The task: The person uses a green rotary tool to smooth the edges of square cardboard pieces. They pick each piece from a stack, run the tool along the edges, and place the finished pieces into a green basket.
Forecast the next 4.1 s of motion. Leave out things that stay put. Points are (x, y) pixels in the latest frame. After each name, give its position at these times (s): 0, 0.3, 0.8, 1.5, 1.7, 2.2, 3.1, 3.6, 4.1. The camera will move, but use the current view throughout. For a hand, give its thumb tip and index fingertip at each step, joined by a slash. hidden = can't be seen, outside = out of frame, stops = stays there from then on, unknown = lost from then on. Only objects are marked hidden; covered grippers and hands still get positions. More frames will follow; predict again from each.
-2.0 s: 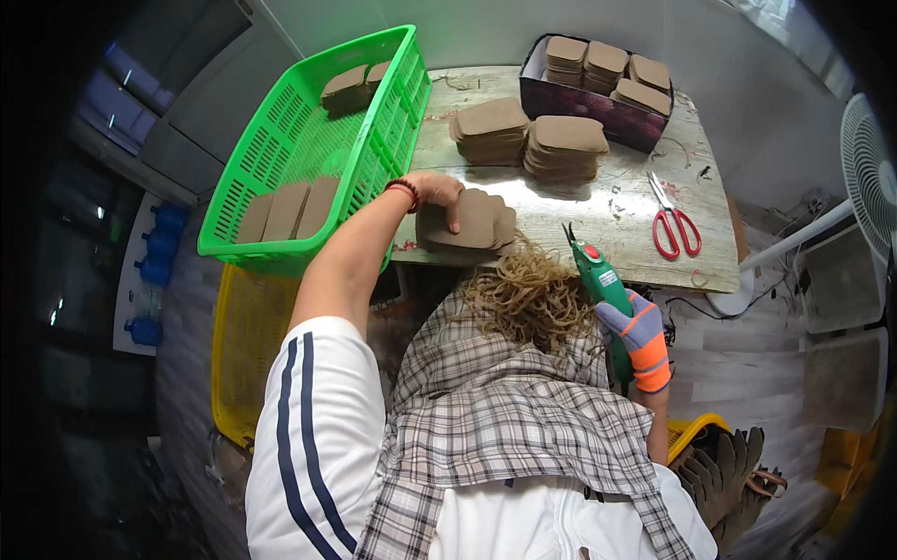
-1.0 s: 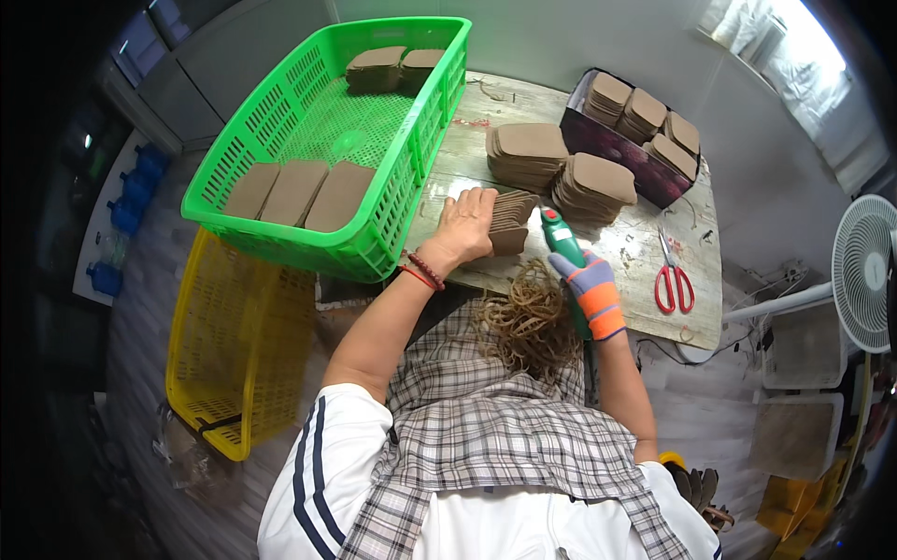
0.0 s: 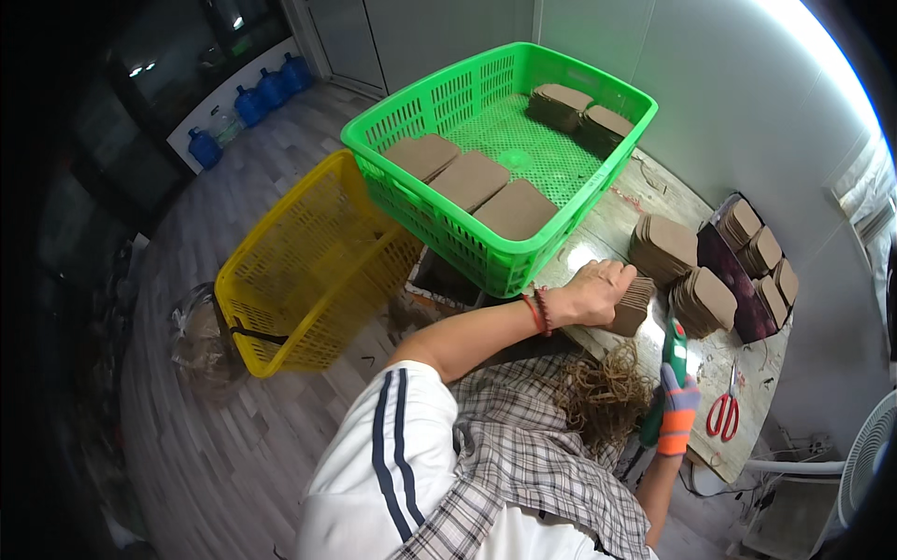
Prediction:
green rotary tool: (673, 364) (682, 399) (693, 412) (689, 411) (691, 410) (690, 411) (690, 417) (691, 421) (688, 429)
stack of brown cardboard pieces: (626, 304) (468, 93) (399, 119) (401, 137) (404, 138) (403, 141) (404, 128) (408, 135) (408, 135)
left hand: (613, 314)/(627, 282) (477, 99)/(492, 85) (406, 111)/(398, 112) (400, 121)/(396, 126) (400, 120)/(390, 121) (416, 130)/(396, 129) (414, 127)/(411, 96) (445, 172)/(448, 134) (495, 145)/(500, 115)
right hand: (664, 369)/(667, 378) (676, 414)/(675, 420) (686, 423)/(685, 433) (684, 423)/(681, 431) (685, 422)/(683, 430) (684, 423)/(682, 432) (681, 431)/(679, 439) (684, 434)/(680, 444) (677, 437)/(677, 436)

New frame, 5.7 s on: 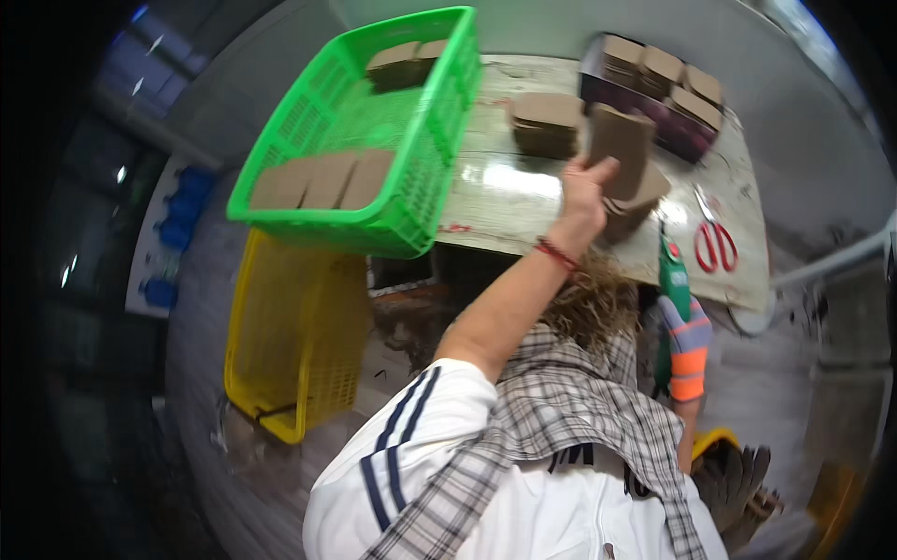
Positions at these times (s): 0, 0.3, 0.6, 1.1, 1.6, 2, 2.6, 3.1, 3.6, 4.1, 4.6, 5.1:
green rotary tool: (676, 287) (676, 280) (677, 283) (693, 277) (702, 289) (691, 302) (683, 297) (658, 301) (646, 300) (636, 290) (675, 294) (677, 297)
brown cardboard piece: (618, 148) (622, 157) (628, 165) (654, 201) (647, 211) (632, 213) (627, 246) (595, 224) (588, 243) (589, 278) (539, 198) (539, 198)
brown cardboard piece: hidden (652, 182) (652, 182) (652, 182) (652, 182) (652, 182) (652, 182) (652, 182) (652, 182) (652, 182) (652, 182) (674, 179)
left hand: (627, 167)/(617, 153) (615, 172)/(606, 153) (622, 182)/(613, 160) (645, 218)/(642, 194) (628, 221)/(630, 191) (603, 218)/(615, 190) (597, 250)/(614, 228) (576, 213)/(578, 196) (574, 224)/(580, 210) (582, 254)/(594, 237) (578, 181)/(569, 152) (628, 186)/(613, 165)
right hand: (668, 308)/(674, 305) (665, 299)/(666, 295) (664, 304)/(667, 303) (680, 296)/(681, 296) (690, 310)/(692, 306) (683, 329)/(689, 311) (673, 325)/(679, 309) (651, 330)/(656, 311) (637, 331)/(645, 309) (632, 321)/(639, 299) (663, 314)/(673, 311) (664, 315)/(676, 310)

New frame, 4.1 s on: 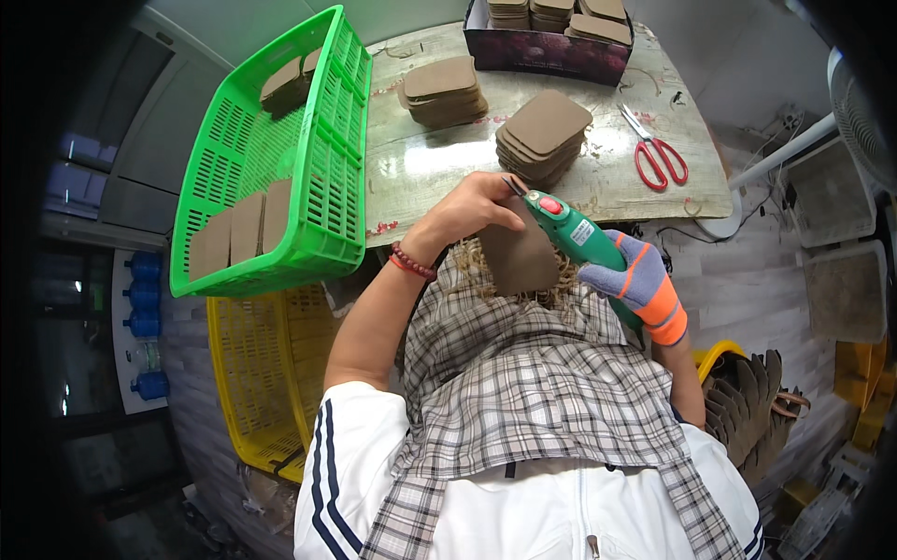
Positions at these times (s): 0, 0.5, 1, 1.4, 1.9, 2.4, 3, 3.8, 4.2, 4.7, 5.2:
green rotary tool: (580, 238) (628, 228) (632, 229) (633, 217) (631, 213) (650, 206) (626, 226) (598, 242) (576, 246) (575, 239) (611, 234)
brown cardboard piece: (517, 246) (435, 179) (435, 179) (435, 179) (435, 179) (435, 179) (435, 179) (435, 179) (435, 179) (435, 179) hidden
brown cardboard piece: (548, 122) (548, 122) (577, 109) (549, 90) (559, 111) (575, 149) (532, 159) (483, 200) (483, 228) (457, 202) (434, 180)
left hand: (513, 216)/(521, 195) (490, 141)/(472, 114) (545, 130)/(521, 112) (533, 119)/(524, 107) (552, 137)/(543, 122) (557, 173)/(551, 153) (508, 173)/(513, 151) (470, 184)/(471, 164) (485, 205)/(485, 191) (444, 192)/(443, 166) (514, 142)/(495, 117)
right hand: (585, 274)/(588, 246) (621, 252)/(632, 246) (622, 254)/(635, 243) (621, 244)/(628, 235) (618, 240)/(626, 231) (638, 232)/(643, 223) (619, 259)/(629, 237) (598, 276)/(601, 259) (578, 281)/(582, 261) (574, 271)/(580, 248) (608, 260)/(617, 245)

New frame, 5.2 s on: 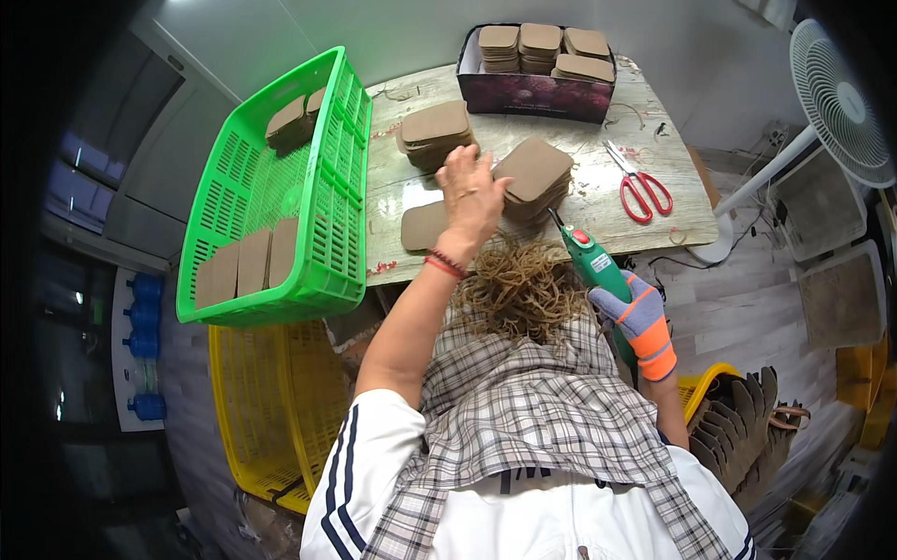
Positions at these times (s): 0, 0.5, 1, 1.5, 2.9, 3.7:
green rotary tool: (597, 269) (610, 265) (611, 256) (617, 248) (588, 276) (559, 287)
brown cardboard piece: (534, 168) (543, 161) (519, 148) (547, 171) (483, 241) (476, 274)
left hand: (504, 184)/(486, 161) (526, 180)/(509, 166) (518, 169)/(510, 155) (545, 192)/(537, 175) (469, 233)/(467, 211) (476, 259)/(480, 240)
right hand: (594, 294)/(603, 279) (605, 289)/(612, 277) (602, 285)/(610, 273) (606, 276)/(612, 266) (587, 308)/(591, 289) (563, 321)/(566, 301)

